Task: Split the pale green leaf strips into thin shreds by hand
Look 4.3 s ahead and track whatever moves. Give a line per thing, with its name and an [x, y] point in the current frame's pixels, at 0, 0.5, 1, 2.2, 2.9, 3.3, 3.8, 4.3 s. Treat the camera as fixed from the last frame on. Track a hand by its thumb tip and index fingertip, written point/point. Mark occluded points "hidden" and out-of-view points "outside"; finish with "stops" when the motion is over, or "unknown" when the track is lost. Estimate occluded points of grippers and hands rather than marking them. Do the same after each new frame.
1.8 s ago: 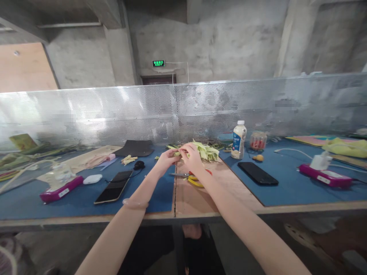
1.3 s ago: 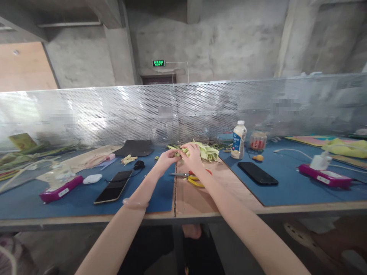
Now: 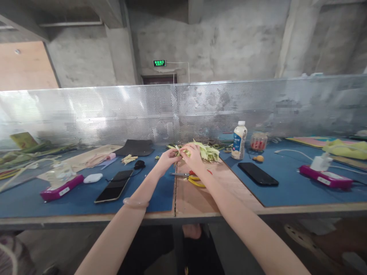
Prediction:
left hand: [183, 158]/[181, 151] [177, 150]/[178, 154] [173, 147]/[174, 151] [176, 150]/[177, 153] [171, 148]/[171, 152] stops
right hand: [182, 151]/[181, 151] [178, 154]/[177, 152] [180, 152]/[178, 144] [184, 151]/[183, 149] [187, 148]/[189, 144] [188, 148]/[190, 145] [187, 150]/[187, 147] [180, 151]/[177, 145]

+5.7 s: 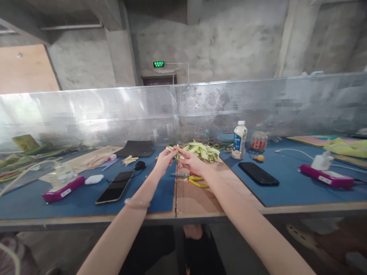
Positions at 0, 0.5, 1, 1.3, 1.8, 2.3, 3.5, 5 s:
left hand: [178, 151]/[176, 153] [178, 150]/[177, 155] [175, 150]/[177, 156] [172, 150]/[174, 155] [172, 150]/[175, 153] [169, 149]/[171, 153] [167, 149]/[169, 152] [174, 151]/[177, 154]
right hand: [179, 162]/[176, 146] [181, 158]/[179, 143] [179, 159]/[179, 144] [178, 160]/[177, 144] [180, 158]/[179, 142] [180, 159]/[179, 142] [182, 157]/[182, 141] [182, 156]/[183, 141]

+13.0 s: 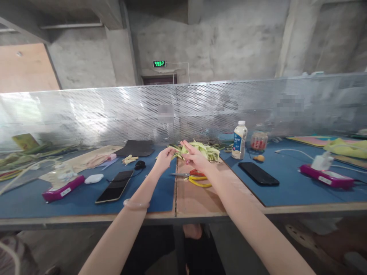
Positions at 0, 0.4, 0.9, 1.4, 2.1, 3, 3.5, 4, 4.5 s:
left hand: [176, 150]/[178, 153] [176, 150]/[178, 153] [176, 150]/[179, 153] [177, 151]/[180, 153] [177, 151]/[180, 153] [169, 149]/[172, 153] [167, 149]/[170, 153] [169, 150]/[170, 152] [172, 147]/[173, 150]

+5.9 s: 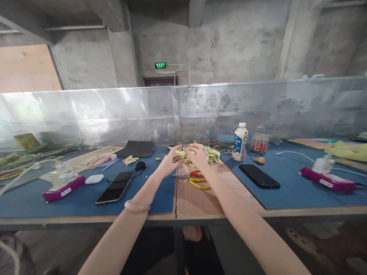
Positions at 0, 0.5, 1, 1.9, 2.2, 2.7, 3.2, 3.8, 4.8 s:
pale green leaf strip: [182, 156] [186, 161] [186, 164] [175, 152] [175, 154] [177, 153] [182, 156] [179, 150] [181, 154]
left hand: [184, 161]/[181, 146] [186, 162]/[186, 157] [187, 164]/[188, 161] [178, 154]/[178, 151] [176, 152]/[176, 151] [178, 154]/[176, 151] [182, 157]/[180, 155] [179, 152]/[176, 150] [180, 156]/[179, 153]
right hand: [185, 150]/[185, 151] [185, 151]/[183, 152] [183, 150]/[185, 148] [176, 159]/[180, 166] [178, 158]/[181, 165] [184, 150]/[181, 156] [187, 147]/[185, 152] [170, 164]/[174, 169] [187, 149]/[184, 155]

